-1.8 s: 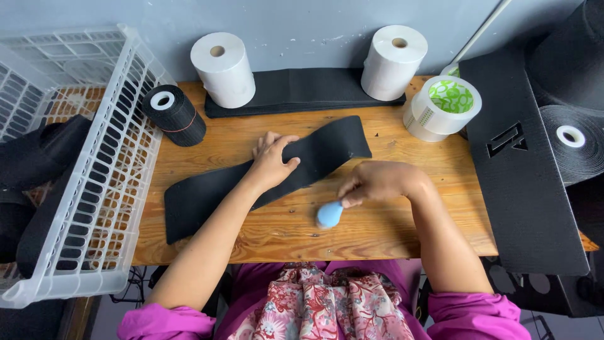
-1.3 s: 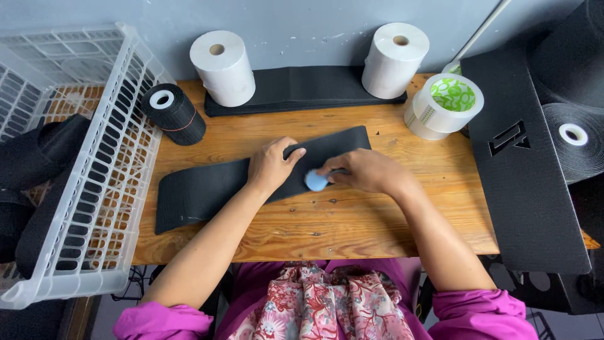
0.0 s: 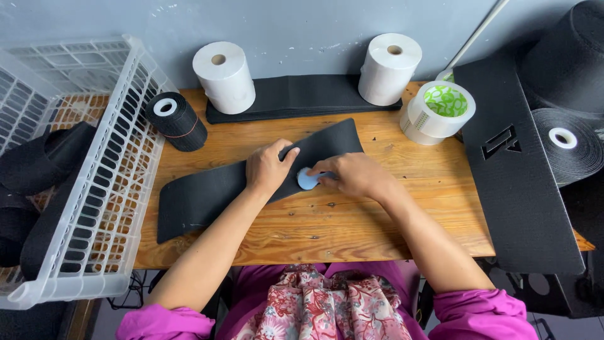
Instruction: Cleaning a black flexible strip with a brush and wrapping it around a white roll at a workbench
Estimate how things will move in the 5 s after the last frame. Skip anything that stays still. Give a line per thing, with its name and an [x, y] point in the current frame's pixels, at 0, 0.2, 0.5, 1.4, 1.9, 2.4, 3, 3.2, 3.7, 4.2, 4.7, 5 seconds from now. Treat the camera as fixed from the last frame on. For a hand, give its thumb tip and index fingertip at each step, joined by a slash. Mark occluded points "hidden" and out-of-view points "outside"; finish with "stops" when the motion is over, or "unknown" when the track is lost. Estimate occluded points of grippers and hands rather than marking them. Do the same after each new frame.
black flexible strip: [260, 181] [259, 182] [259, 183] [287, 175] [293, 179] [293, 182] [292, 174] [296, 180] [294, 176] [294, 172] [299, 177] [298, 178]
small light blue brush: [311, 178] [314, 192] [316, 187] [335, 119] [311, 144] [309, 146] [347, 110] [308, 149] [317, 137] [351, 101] [337, 113] [333, 113]
left hand: [295, 150]/[291, 148] [296, 150]/[292, 147] [295, 147]/[289, 145] [286, 142]/[288, 130] [281, 142]/[286, 128] [284, 144]/[291, 136] [275, 144]/[282, 134] [279, 144]/[287, 137] [272, 140]/[283, 142] [272, 141]/[283, 146] [278, 146]/[287, 150] [277, 143]/[288, 149]
right hand: [320, 181]/[313, 176] [323, 186]/[312, 182] [324, 187]/[317, 186] [345, 135]/[341, 115] [327, 149]/[325, 137] [324, 152]/[323, 137] [357, 123]/[358, 108] [325, 152]/[323, 140] [326, 141]/[323, 127] [351, 122]/[355, 106] [343, 131]/[345, 114] [341, 127]/[343, 112]

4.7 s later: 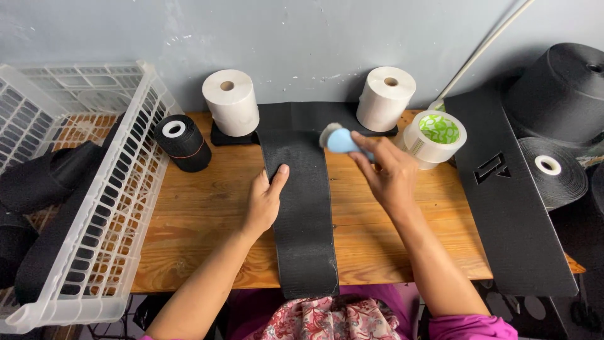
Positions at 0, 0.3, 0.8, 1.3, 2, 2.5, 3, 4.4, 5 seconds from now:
small light blue brush: [341, 141] [337, 141] [348, 159] [328, 182] [310, 205] [317, 220] [314, 195] [336, 167] [320, 186]
right hand: [347, 157]/[348, 142] [344, 154]/[347, 141] [355, 161]/[363, 157] [338, 185]/[338, 177] [320, 197]/[315, 190] [325, 208]/[319, 204] [322, 189]/[320, 186] [347, 166]/[343, 159] [332, 187]/[335, 185]

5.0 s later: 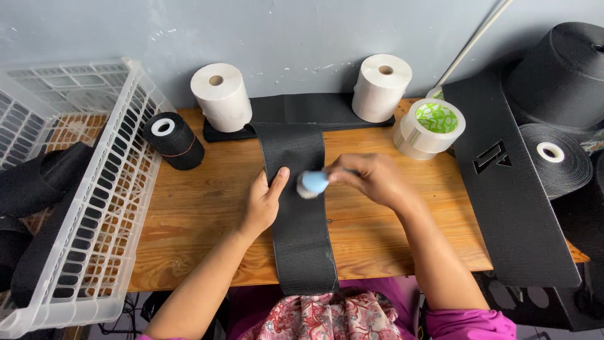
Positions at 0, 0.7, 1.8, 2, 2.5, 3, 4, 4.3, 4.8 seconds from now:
black flexible strip: [299, 200] [298, 194] [290, 149] [294, 127] [306, 163] [302, 189] [285, 180] [276, 176] [268, 171]
small light blue brush: [314, 182] [326, 193] [345, 136] [345, 154] [360, 145] [350, 149] [325, 169] stops
left hand: [284, 165]/[295, 165] [281, 164]/[291, 165] [260, 111]/[269, 100] [279, 123]/[283, 109] [320, 217]/[318, 169] [296, 184]/[306, 202] [259, 181]/[280, 184] [284, 194]/[282, 184] [273, 186]/[276, 175]
right hand: [326, 182]/[330, 181] [335, 189]/[336, 184] [347, 169]/[345, 145] [339, 164]/[334, 164] [347, 156]/[350, 168] [368, 156]/[359, 131] [338, 180]/[325, 169] [335, 170]/[321, 158] [332, 181]/[321, 169]

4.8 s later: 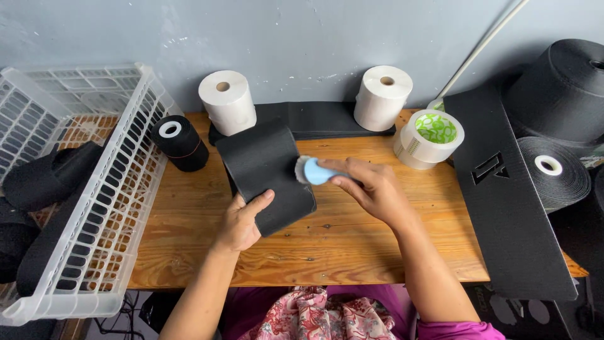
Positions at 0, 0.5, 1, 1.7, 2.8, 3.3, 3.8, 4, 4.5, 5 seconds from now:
black flexible strip: [266, 173] [266, 170] [263, 172] [260, 168] [261, 172] [259, 165] [293, 127] [297, 132] [287, 133] [282, 134]
small light blue brush: [316, 171] [305, 189] [303, 183] [320, 154] [308, 169] [299, 177] [336, 121] [336, 131] [339, 136] [321, 150]
left hand: [271, 187]/[274, 177] [270, 186]/[273, 172] [261, 189]/[264, 178] [264, 186]/[269, 172] [265, 186]/[270, 172] [266, 179]/[269, 167] [287, 139]/[288, 124] [290, 140]/[291, 127] [296, 157]/[299, 144] [292, 160]/[295, 146]
right hand: [326, 182]/[316, 171] [315, 198]/[315, 191] [314, 191]/[313, 185] [324, 172]/[325, 161] [314, 180]/[314, 172] [311, 184]/[310, 173] [337, 132]/[339, 120] [327, 150]/[330, 149] [350, 143]/[347, 149] [333, 154]/[340, 149]

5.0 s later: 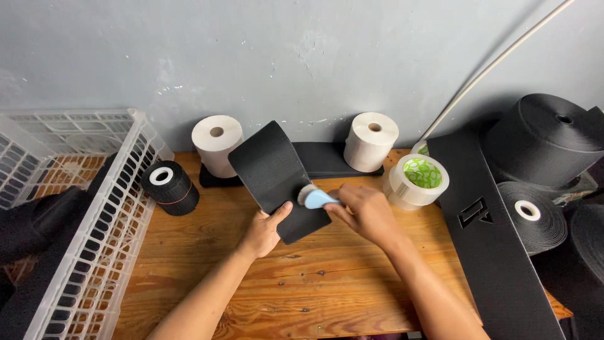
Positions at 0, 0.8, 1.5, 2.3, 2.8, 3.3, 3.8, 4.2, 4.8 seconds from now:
black flexible strip: [277, 178] [276, 181] [273, 178] [265, 175] [267, 178] [268, 179] [276, 180] [269, 179] [292, 190]
small light blue brush: [316, 197] [317, 190] [313, 194] [327, 190] [323, 181] [311, 196] [314, 194] [321, 192] [326, 182]
left hand: [286, 203]/[289, 188] [283, 204]/[284, 190] [286, 202]/[288, 188] [283, 198]/[284, 182] [285, 199]/[284, 180] [286, 200]/[283, 181] [290, 204]/[290, 188] [286, 202]/[286, 183] [304, 211]/[302, 191]
right hand: [329, 202]/[335, 196] [331, 197]/[339, 195] [326, 199]/[333, 194] [335, 199]/[344, 197] [332, 190]/[341, 188] [322, 203]/[328, 197] [323, 204]/[329, 199] [330, 201]/[339, 198] [335, 192]/[342, 193]

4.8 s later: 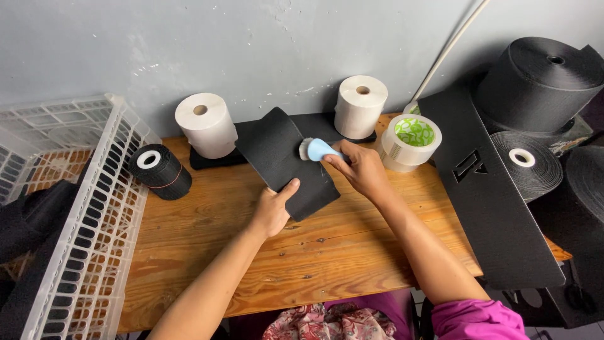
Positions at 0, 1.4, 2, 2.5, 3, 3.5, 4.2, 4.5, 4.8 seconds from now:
black flexible strip: [284, 162] [287, 166] [278, 158] [276, 162] [274, 160] [266, 156] stops
small light blue brush: [318, 150] [316, 155] [333, 139] [323, 155] [310, 169] [323, 152] [318, 158] [318, 156] [322, 153]
left hand: [298, 181]/[295, 163] [300, 188]/[300, 171] [292, 182]/[290, 164] [288, 178]/[288, 164] [287, 176]/[288, 161] [288, 178]/[291, 163] [299, 183]/[298, 173] [298, 181]/[299, 172] [294, 180]/[296, 170]
right hand: [327, 159]/[335, 160] [325, 160]/[335, 157] [338, 152]/[348, 150] [330, 164]/[338, 158] [324, 171]/[335, 167] [316, 166]/[326, 167] [318, 168]/[328, 172] [320, 169]/[327, 170] [323, 165]/[325, 167]

